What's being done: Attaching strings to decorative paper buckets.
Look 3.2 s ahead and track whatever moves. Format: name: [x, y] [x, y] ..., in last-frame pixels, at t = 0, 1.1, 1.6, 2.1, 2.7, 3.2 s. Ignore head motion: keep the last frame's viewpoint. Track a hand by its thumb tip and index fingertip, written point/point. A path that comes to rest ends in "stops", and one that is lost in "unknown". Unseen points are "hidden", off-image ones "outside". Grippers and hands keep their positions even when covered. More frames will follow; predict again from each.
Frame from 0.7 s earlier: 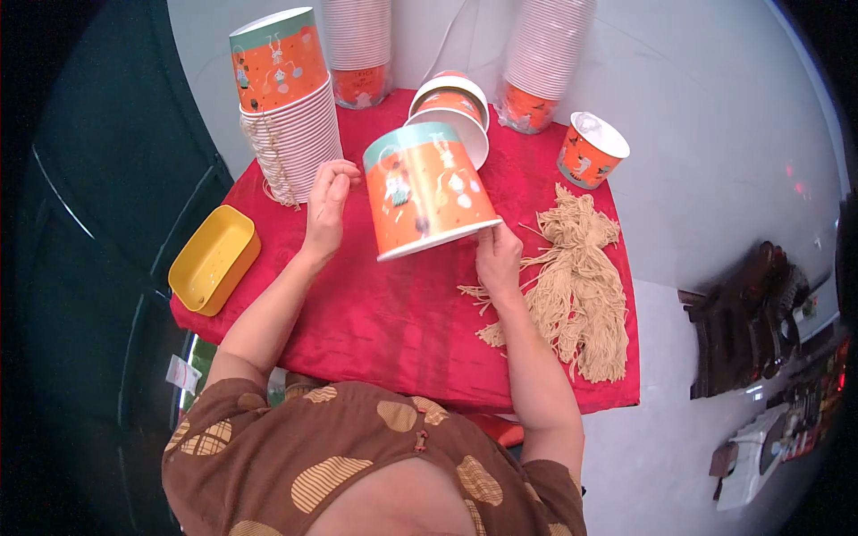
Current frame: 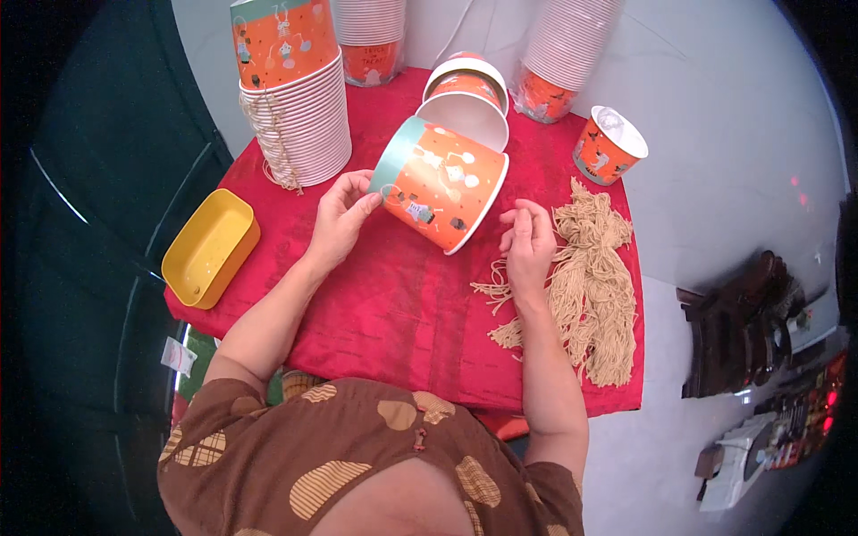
left hand: [378, 195]/[375, 191] [414, 243]/[411, 236] stops
right hand: [521, 212]/[514, 205] [431, 252]/[437, 238] [426, 255]/[434, 241] [422, 260]/[431, 250] stops

